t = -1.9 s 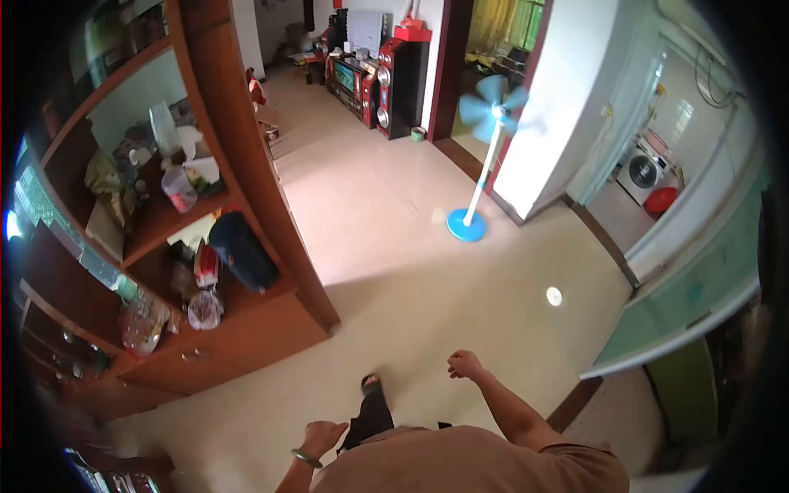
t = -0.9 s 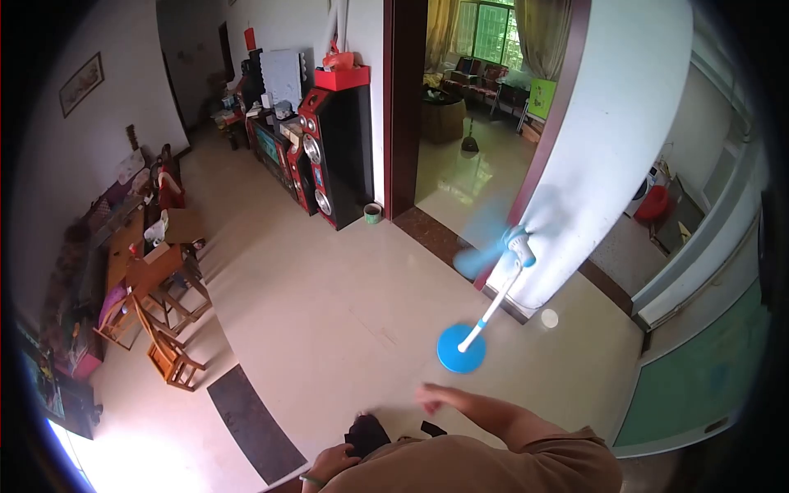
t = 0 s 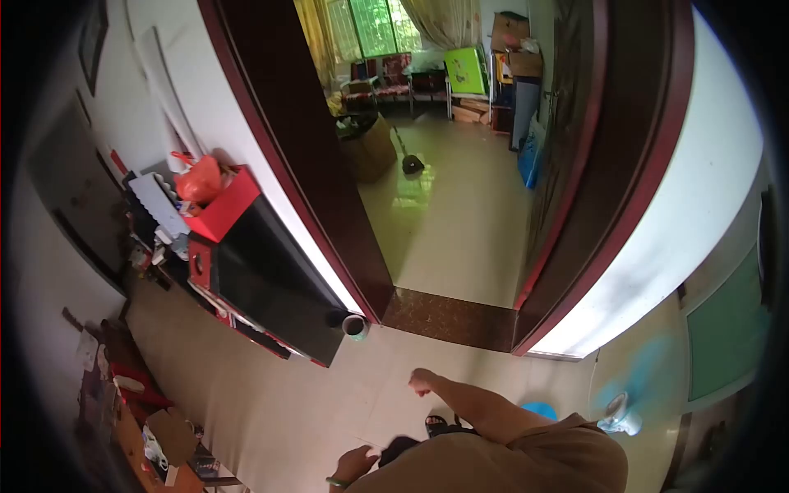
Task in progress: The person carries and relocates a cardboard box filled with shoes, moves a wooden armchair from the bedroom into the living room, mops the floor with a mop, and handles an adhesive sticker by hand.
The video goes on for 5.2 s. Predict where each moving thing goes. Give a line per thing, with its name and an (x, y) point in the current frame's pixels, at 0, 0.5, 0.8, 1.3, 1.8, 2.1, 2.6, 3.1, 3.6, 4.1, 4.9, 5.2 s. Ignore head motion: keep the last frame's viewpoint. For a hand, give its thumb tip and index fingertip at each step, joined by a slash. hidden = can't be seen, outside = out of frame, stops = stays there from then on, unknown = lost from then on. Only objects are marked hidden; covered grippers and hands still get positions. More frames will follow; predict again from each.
spin mop with metal handle: (406, 153) (406, 153) (406, 153) (406, 153) (406, 153) (406, 153) (406, 153) (406, 153) (404, 143) (403, 133) (357, 100) (373, 112)
left hand: (378, 458)/(370, 449) (354, 318)/(350, 314) (392, 240)/(391, 237) (404, 202)/(401, 206) (410, 140)/(408, 142) (415, 131)/(413, 135) (405, 111)/(403, 114) (415, 124)/(415, 129) unknown
right hand: (413, 390)/(420, 393) (489, 325)/(492, 326) (507, 313)/(506, 318) (478, 186)/(478, 190) (482, 165)/(482, 167) (466, 133)/(464, 136) (428, 119)/(429, 122) (411, 148)/(413, 150) unknown

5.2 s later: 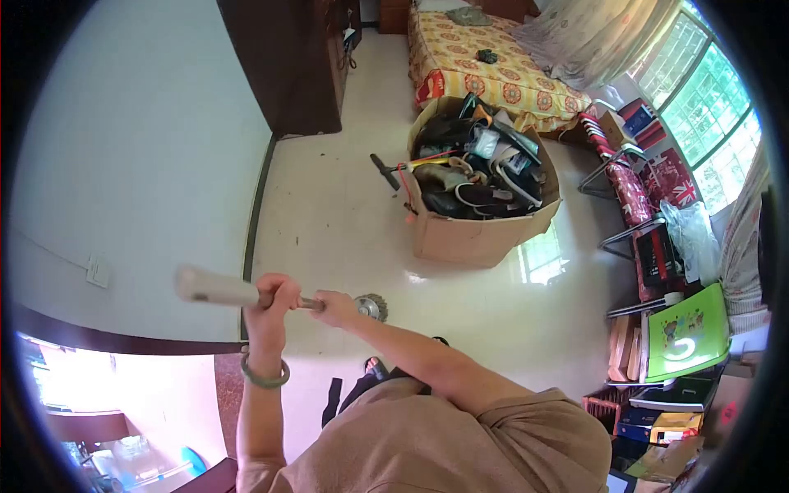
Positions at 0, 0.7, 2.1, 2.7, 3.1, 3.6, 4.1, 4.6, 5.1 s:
spin mop with metal handle: (306, 303) (270, 257) (315, 165) (283, 271) (282, 299) (282, 342) (260, 224) (282, 173) (305, 254)
left hand: (291, 286)/(289, 289) (136, 250)/(153, 268) (278, 153)/(282, 156) (259, 306)/(264, 306) unknown
right hand: (314, 313)/(321, 307) (293, 244)/(292, 238) (303, 157)/(305, 157) (282, 293)/(286, 292) unknown

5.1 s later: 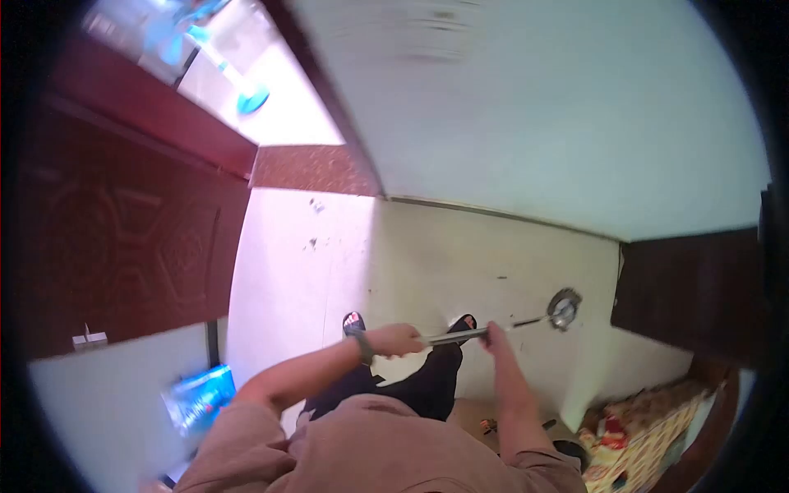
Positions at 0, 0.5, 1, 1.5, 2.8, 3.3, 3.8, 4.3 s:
spin mop with metal handle: (475, 333) (221, 281) (204, 218) (254, 205) (164, 201) (160, 204) (160, 206) (160, 198)
clear square adhesive hook sticker: (317, 206) (317, 206) (317, 206) (318, 206) (194, 179) (189, 178) (189, 180) (184, 173)
left hand: (424, 346)/(418, 347) (132, 291)/(141, 298) (171, 231)/(180, 233) (221, 212)/(224, 217) (182, 177)/(185, 177) (181, 170)/(181, 176) (181, 172)/(180, 177) (175, 170)/(174, 170)
right hand: (484, 322)/(479, 324) (255, 282)/(258, 297) (306, 206)/(308, 207) (315, 204)/(319, 205) (198, 179)/(189, 185) (201, 160)/(198, 167) (198, 168)/(197, 168) (188, 170)/(189, 167)

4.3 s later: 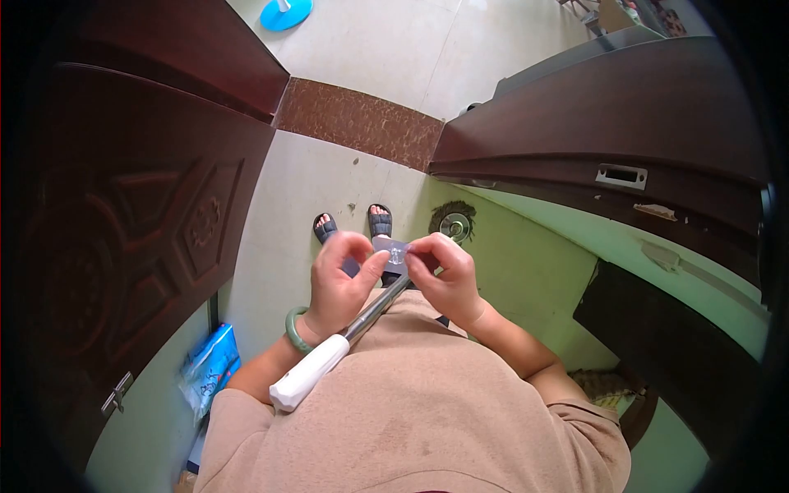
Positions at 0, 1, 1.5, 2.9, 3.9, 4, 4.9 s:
spin mop with metal handle: (374, 313) (375, 323) (376, 325) (380, 323) stops
clear square adhesive hook sticker: (392, 255) (393, 262) (393, 264) (402, 267) (412, 267) (413, 269) (419, 288)
left hand: (381, 255)/(371, 248) (384, 264)/(392, 270) (386, 266)/(391, 270) (395, 260)/(392, 250) (417, 264)/(409, 243) (417, 266)/(408, 246) (418, 266)/(425, 257)
right hand: (407, 259)/(409, 252) (395, 279)/(396, 259) (400, 276)/(392, 264) (414, 269)/(400, 260) (423, 284)/(406, 259) (423, 285)/(406, 261) (431, 279)/(412, 275)

